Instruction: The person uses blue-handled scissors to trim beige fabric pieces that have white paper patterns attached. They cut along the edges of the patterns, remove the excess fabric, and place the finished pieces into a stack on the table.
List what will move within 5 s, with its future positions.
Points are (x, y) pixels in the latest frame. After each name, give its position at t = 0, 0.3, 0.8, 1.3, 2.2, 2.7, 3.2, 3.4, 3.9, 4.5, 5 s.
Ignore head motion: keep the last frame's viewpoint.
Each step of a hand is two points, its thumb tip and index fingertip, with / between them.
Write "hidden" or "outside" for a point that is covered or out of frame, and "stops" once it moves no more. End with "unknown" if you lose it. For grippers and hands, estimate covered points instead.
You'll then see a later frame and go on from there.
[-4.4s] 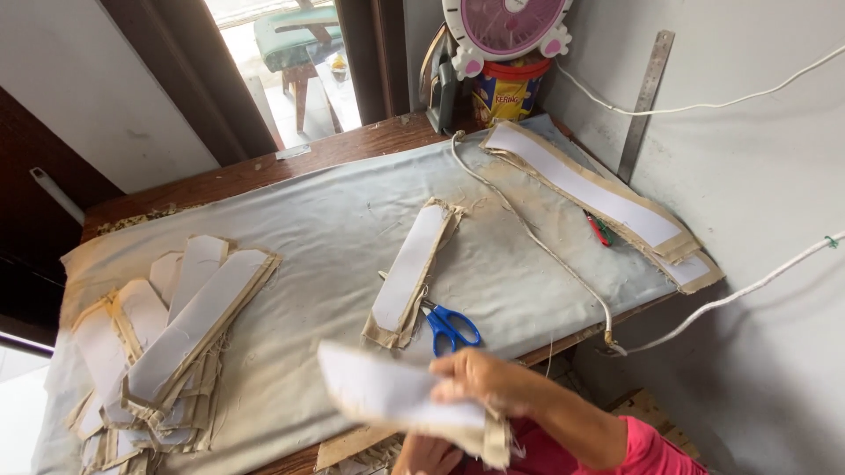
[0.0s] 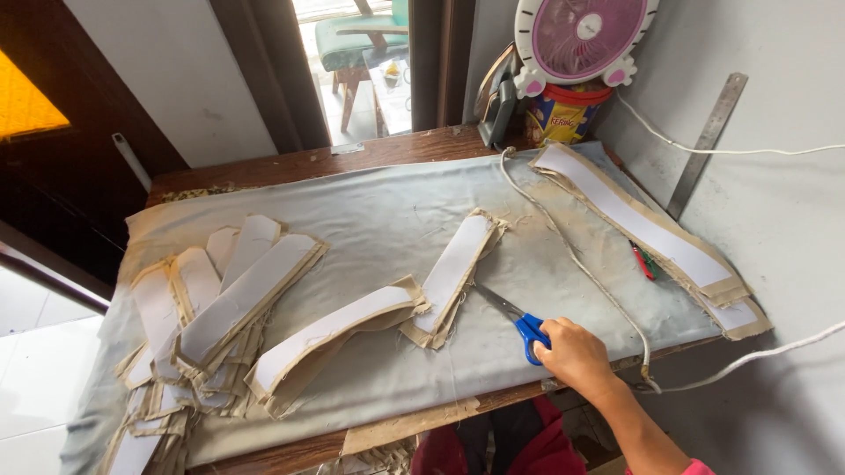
blue-handled scissors: (520, 321) (549, 349) (538, 388) (494, 316) (484, 394) (488, 402) (486, 399) (488, 404) (486, 408) (485, 421) (486, 402)
long beige fabric piece with white pattern: (334, 332) (334, 332) (375, 348) (388, 351) (415, 330) (411, 332) (415, 338) (412, 336) (407, 341) (407, 342) (421, 355)
right hand: (538, 345)/(544, 340) (560, 380)/(548, 381) (534, 408)/(529, 407) (472, 361)/(475, 348) (472, 428)/(480, 426) (475, 427)/(494, 432) (471, 426)/(491, 432) (474, 429)/(499, 436) (470, 440)/(487, 443) (479, 454)/(490, 456) (480, 430)/(484, 429)

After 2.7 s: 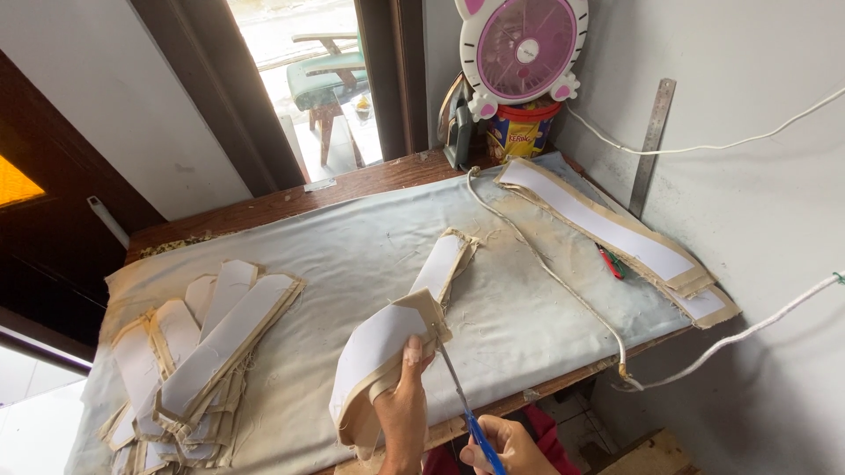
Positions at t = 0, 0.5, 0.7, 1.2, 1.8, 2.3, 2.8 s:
blue-handled scissors: (471, 417) (469, 414) (472, 419) (469, 423) (472, 436) (469, 417) (468, 417)
long beige fabric piece with white pattern: (382, 356) (386, 361) (383, 360) (380, 365) (380, 367) (395, 378) (396, 378)
left hand: (415, 341)/(411, 328) (424, 349)/(420, 340) (422, 348)/(418, 338) (420, 358)/(415, 345) (413, 360)/(393, 344) (435, 367)/(427, 363) (436, 369)/(433, 369)
right hand: (461, 443)/(480, 447) (456, 443)/(476, 447) (460, 446)/(485, 450) (456, 457)/(474, 459) (468, 471)/(480, 472) (465, 446)/(470, 444) (459, 445)/(470, 450)

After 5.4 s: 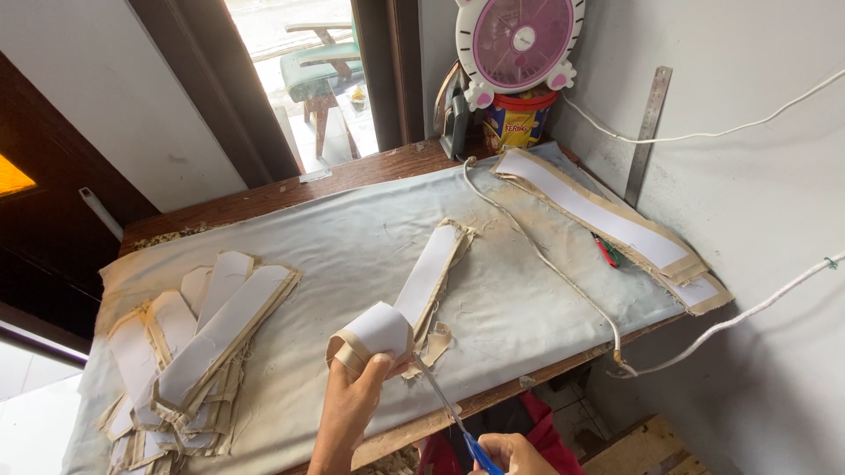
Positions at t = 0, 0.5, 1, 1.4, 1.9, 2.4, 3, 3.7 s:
blue-handled scissors: hidden (466, 432) (472, 430) (483, 411) (512, 388) (503, 390) (508, 401) (512, 412)
long beige fabric piece with white pattern: (371, 336) (369, 336) (371, 336) (365, 328) (333, 354) (322, 331) (337, 327) (347, 358)
left hand: (389, 355)/(390, 317) (389, 351)/(393, 324) (389, 354)/(393, 322) (391, 340)/(396, 330) (294, 401)/(308, 390) (411, 372)/(407, 351) (316, 339)/(317, 318) (328, 339)/(314, 305)

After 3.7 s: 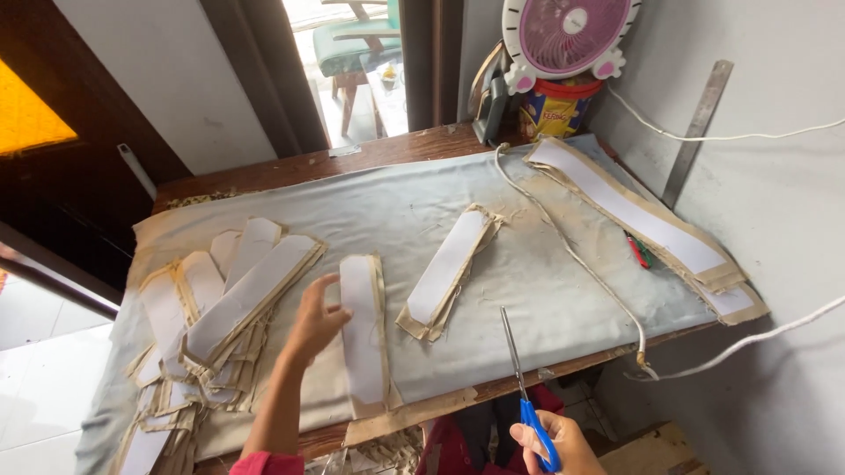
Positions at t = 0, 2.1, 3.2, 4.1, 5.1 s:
blue-handled scissors: (526, 401) (486, 399) (517, 311) (483, 403) (485, 404)
long beige fabric piece with white pattern: (366, 332) (404, 335) (428, 380) (419, 372) (438, 375)
left hand: (349, 312)/(337, 278) (429, 341)/(431, 332) (432, 386)/(432, 339) (431, 351)/(435, 341) (448, 353)/(452, 349)
right hand: (511, 424)/(531, 452) (472, 426)/(480, 430) (484, 369)/(486, 356) (477, 446)/(480, 438) (480, 445)/(489, 446)

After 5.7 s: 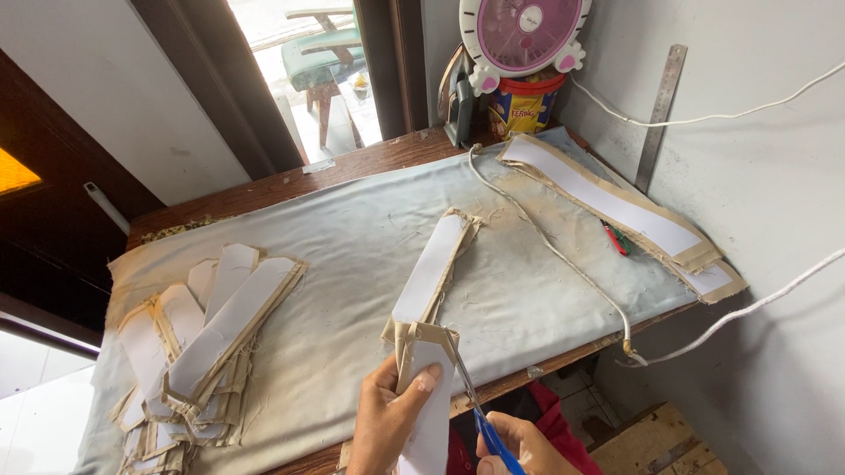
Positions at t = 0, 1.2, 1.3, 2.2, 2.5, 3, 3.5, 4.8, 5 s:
blue-handled scissors: (478, 412) (487, 420) (488, 421) (490, 428) (488, 426) (491, 430) (491, 430) (481, 351) (481, 337)
long beige fabric piece with white pattern: (425, 393) (415, 404) (411, 405) (414, 411) (418, 415) (420, 413) (429, 417) (429, 419) (405, 416)
left hand: (435, 368)/(443, 360) (428, 388)/(420, 398) (424, 389)/(422, 395) (432, 365)/(423, 386) (436, 365)/(427, 390) (430, 362)/(428, 378) (442, 375)/(432, 394) (439, 386)/(427, 376) (473, 454)/(472, 469)
right hand: (471, 456)/(486, 453) (481, 449)/(500, 457) (482, 453)/(501, 461) (480, 460)/(503, 462) (484, 462)/(498, 464) (488, 461)/(513, 465) (485, 457)/(507, 464) (459, 392)/(459, 398) (453, 374)/(456, 381)

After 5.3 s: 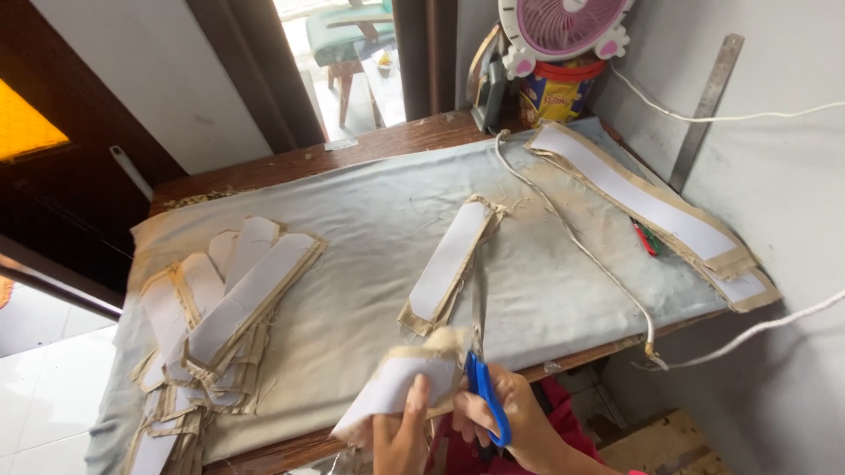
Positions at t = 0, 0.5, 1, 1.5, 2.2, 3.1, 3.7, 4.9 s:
blue-handled scissors: (477, 356) (476, 407) (473, 408) (476, 411) (505, 419) (522, 414) (554, 409) (508, 402)
long beige fabric piece with white pattern: (400, 383) (365, 328) (372, 327) (373, 332) (371, 324) (223, 251) stops
folded beige fabric piece with white pattern: (452, 263) (452, 263) (452, 263) (452, 263) (452, 263) (452, 263) (457, 260) (421, 343)
left hand: (424, 384)/(426, 371) (389, 321)/(396, 305) (396, 322)/(399, 312) (395, 325)/(397, 309) (390, 327)/(385, 307) (233, 301)/(227, 285) (438, 306)/(420, 280) (467, 330)/(463, 322)
right hand: (456, 400)/(468, 410) (478, 447)/(486, 445) (474, 451)/(487, 443) (474, 451)/(491, 445) (498, 445)/(522, 447) (522, 444)/(547, 451) (550, 440)/(573, 471) (496, 436)/(508, 438)

